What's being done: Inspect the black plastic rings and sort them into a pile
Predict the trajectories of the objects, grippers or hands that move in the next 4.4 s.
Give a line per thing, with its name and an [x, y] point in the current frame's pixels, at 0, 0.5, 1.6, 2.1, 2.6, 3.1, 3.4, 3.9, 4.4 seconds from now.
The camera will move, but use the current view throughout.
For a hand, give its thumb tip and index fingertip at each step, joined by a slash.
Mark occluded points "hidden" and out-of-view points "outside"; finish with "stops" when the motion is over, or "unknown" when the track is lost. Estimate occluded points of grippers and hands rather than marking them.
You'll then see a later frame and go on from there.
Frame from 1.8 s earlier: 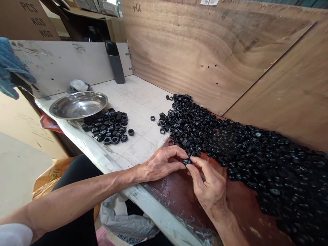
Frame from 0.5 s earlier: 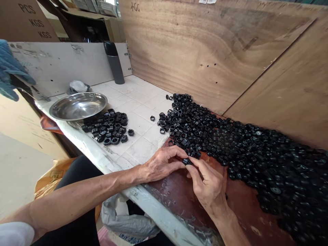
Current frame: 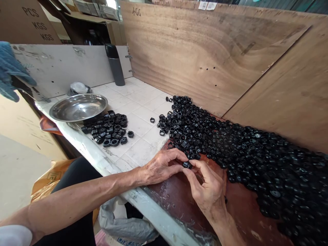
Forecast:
right hand: [188, 168]/[189, 163] [189, 166]/[188, 166] [192, 168]/[191, 166] [192, 168]/[189, 162] [193, 168]/[190, 161] [192, 166]/[188, 158] [190, 166]/[190, 163] [190, 167]/[192, 159] [192, 166]/[193, 177]

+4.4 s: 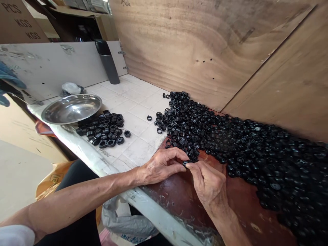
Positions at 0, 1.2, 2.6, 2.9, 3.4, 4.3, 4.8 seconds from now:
black plastic ring: [186, 163] [183, 158] [159, 185] stops
left hand: [186, 169]/[188, 162] [185, 163]/[185, 156] [179, 162]/[183, 156] [178, 161]/[182, 157] [181, 160]/[183, 152] [187, 166]/[185, 156] [185, 166]/[186, 160]
right hand: [190, 164]/[191, 174] [187, 168]/[188, 169] [201, 181]/[204, 186] [188, 170]/[187, 169] [190, 165]/[191, 160] [191, 164]/[192, 166] [190, 163]/[188, 162]

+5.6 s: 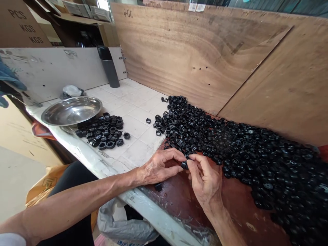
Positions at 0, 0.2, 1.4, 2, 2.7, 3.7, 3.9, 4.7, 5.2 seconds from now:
black plastic ring: [184, 165] [184, 162] [181, 156] [182, 161] [163, 185] stops
black plastic ring: hidden hidden hidden hidden hidden hidden hidden [174, 170] [180, 166]
left hand: [183, 169]/[186, 164] [184, 166]/[184, 161] [184, 161]/[182, 154] [181, 165]/[182, 160] [177, 167]/[174, 161] [179, 167]/[177, 159] [179, 169]/[177, 160] [177, 178]/[180, 169] [181, 174]/[183, 161]
right hand: [191, 161]/[189, 158] [187, 165]/[186, 164] [185, 166]/[186, 170] [184, 164]/[184, 164] [195, 170]/[197, 164] [213, 152]/[220, 151] [204, 151]/[211, 147] [187, 176]/[190, 177] [187, 168]/[189, 166]

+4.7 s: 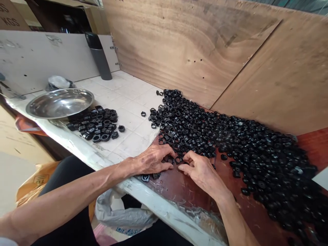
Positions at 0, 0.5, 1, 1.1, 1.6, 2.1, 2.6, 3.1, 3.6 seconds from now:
black plastic ring: [169, 159] [174, 156] [176, 154] [178, 154] [177, 152] [177, 153] [177, 152] stops
left hand: [172, 166]/[175, 159] [175, 162]/[177, 151] [176, 160]/[175, 151] [176, 159]/[176, 150] [177, 157]/[176, 149] [177, 159]/[177, 151] [177, 157]/[177, 150] stops
right hand: [181, 165]/[184, 165] [181, 156]/[183, 155] [179, 158]/[178, 154] [179, 157]/[179, 152] [180, 154]/[180, 149] [181, 153]/[180, 151] [182, 153]/[179, 153] [180, 155]/[180, 162] [180, 155]/[180, 160]

